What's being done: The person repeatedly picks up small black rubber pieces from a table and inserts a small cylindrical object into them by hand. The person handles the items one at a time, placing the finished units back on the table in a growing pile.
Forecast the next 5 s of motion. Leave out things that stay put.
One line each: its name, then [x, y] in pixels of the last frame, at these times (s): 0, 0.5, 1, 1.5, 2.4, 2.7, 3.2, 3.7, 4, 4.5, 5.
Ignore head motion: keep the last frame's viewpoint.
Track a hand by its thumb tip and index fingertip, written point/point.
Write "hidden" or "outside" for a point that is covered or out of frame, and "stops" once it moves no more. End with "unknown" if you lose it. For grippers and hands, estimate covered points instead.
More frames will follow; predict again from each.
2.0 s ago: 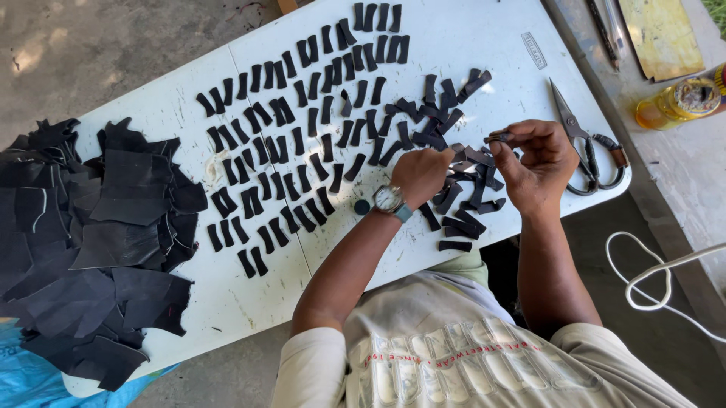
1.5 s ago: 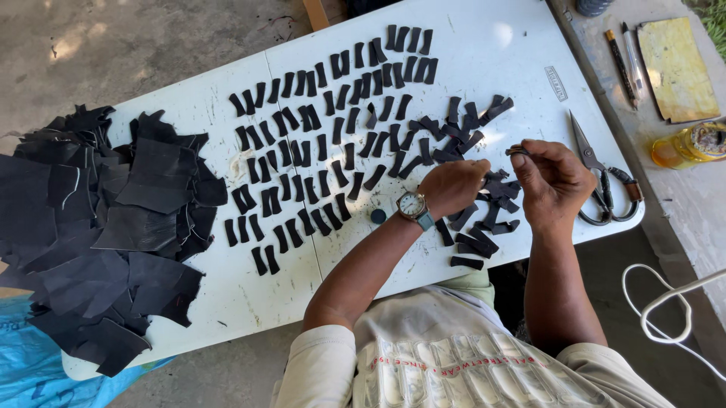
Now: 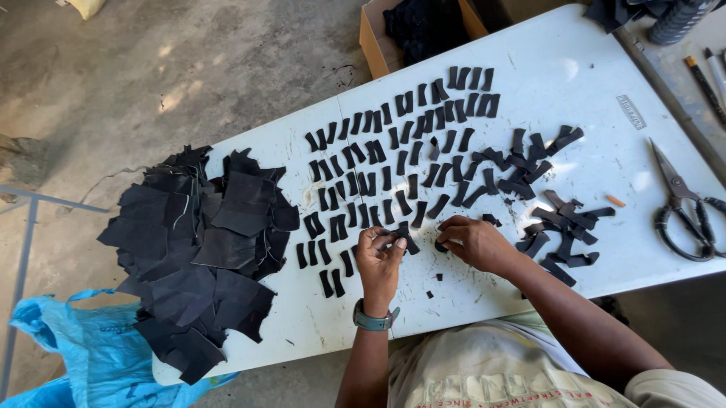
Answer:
small dark cylindrical applicator: [441, 241] [455, 222] [441, 216] [450, 210] [429, 212] [432, 229] [432, 224] [449, 240] [452, 236] [437, 211] [428, 218]
small black rubber strip: [406, 238] [405, 229] [419, 220] [413, 220] [418, 221] [413, 218] [416, 224] [407, 216] [411, 217] [413, 224] [412, 225]
left hand: [404, 240]/[389, 230] [408, 234]/[403, 225] [426, 228]/[409, 213] [413, 226]/[400, 219] [415, 233]/[403, 207] [413, 233]/[400, 202] [414, 241]/[402, 205] [408, 222]/[394, 196] [415, 223]/[397, 199] [419, 231]/[416, 222] [422, 230]/[416, 225]
right hand: [447, 246]/[442, 240] [460, 226]/[457, 217] [446, 225]/[450, 195] [455, 218]/[456, 198] [428, 220]/[446, 199] [434, 238]/[446, 216] [432, 232]/[448, 212] [455, 246]/[459, 215] [461, 239]/[461, 211] [448, 217]/[445, 207] [434, 225]/[436, 201]

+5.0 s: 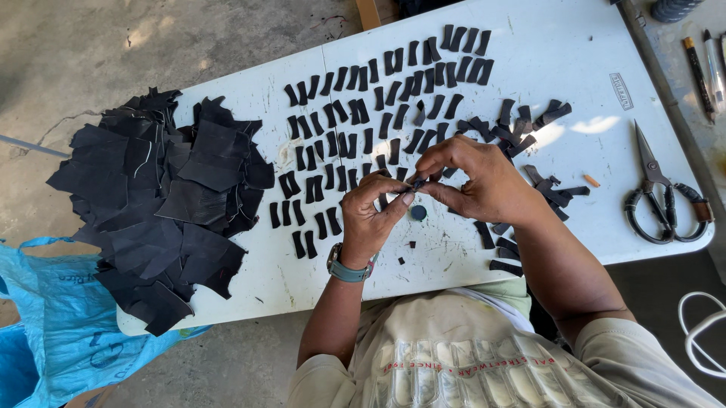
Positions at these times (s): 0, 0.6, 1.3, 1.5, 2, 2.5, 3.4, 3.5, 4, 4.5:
small dark cylindrical applicator: [420, 182] [425, 180] [428, 173] [424, 180] [422, 195] [421, 166] [428, 161] [432, 169] [420, 205] [437, 207]
left hand: [412, 196]/[406, 190] [405, 195]/[403, 188] [398, 193]/[388, 173] [398, 195]/[389, 170] [396, 196]/[386, 163] [398, 205]/[391, 172] [404, 208]/[398, 175] [403, 207]/[398, 176] [402, 199]/[394, 167] [391, 192]/[358, 159]
right hand: [424, 191]/[429, 165] [427, 188]/[436, 166] [432, 182]/[439, 170] [426, 190]/[444, 168] [420, 205]/[438, 183] [420, 174]/[440, 153] [426, 169]/[449, 153] [428, 176]/[451, 159] [422, 214]/[439, 199] [439, 213]/[454, 192]

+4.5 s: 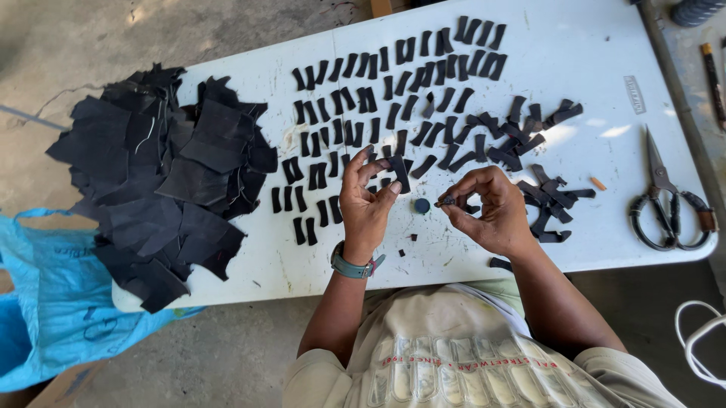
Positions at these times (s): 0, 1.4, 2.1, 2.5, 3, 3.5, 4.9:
small dark cylindrical applicator: [445, 202] [435, 204] [444, 199] [553, 156] [599, 161] [581, 160] [426, 200]
small black rubber strip: [399, 173] [294, 218] [294, 227] stops
small black rubber strip: hidden hidden hidden hidden hidden [540, 182] [379, 207]
left hand: [398, 183]/[367, 148] [298, 219]/[286, 190] [292, 222]/[283, 187] [383, 239]/[378, 235] [507, 200]/[528, 191] [537, 184]/[533, 178] [381, 209]/[378, 202]
right hand: [446, 208]/[463, 188] [439, 210]/[454, 191] [444, 206]/[459, 189] [553, 160]/[586, 149] [599, 164]/[636, 158] [582, 166]/[593, 154] [430, 201]/[426, 196]

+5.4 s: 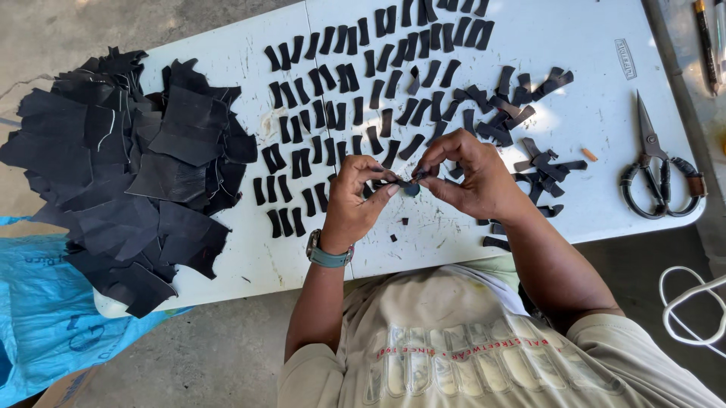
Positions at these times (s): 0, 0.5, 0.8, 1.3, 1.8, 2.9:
small black rubber strip: [392, 182] [395, 179] [387, 174] [375, 184] [383, 179] [400, 167]
left hand: [395, 186]/[378, 167] [397, 185]/[378, 170] [386, 180]/[372, 173] [373, 187]/[370, 173] [379, 187]/[370, 167] [394, 178]/[386, 149]
right hand: [424, 184]/[435, 158] [428, 185]/[437, 159] [427, 185]/[426, 166] [419, 186]/[415, 181] [425, 172]/[424, 159] [425, 184]/[444, 163]

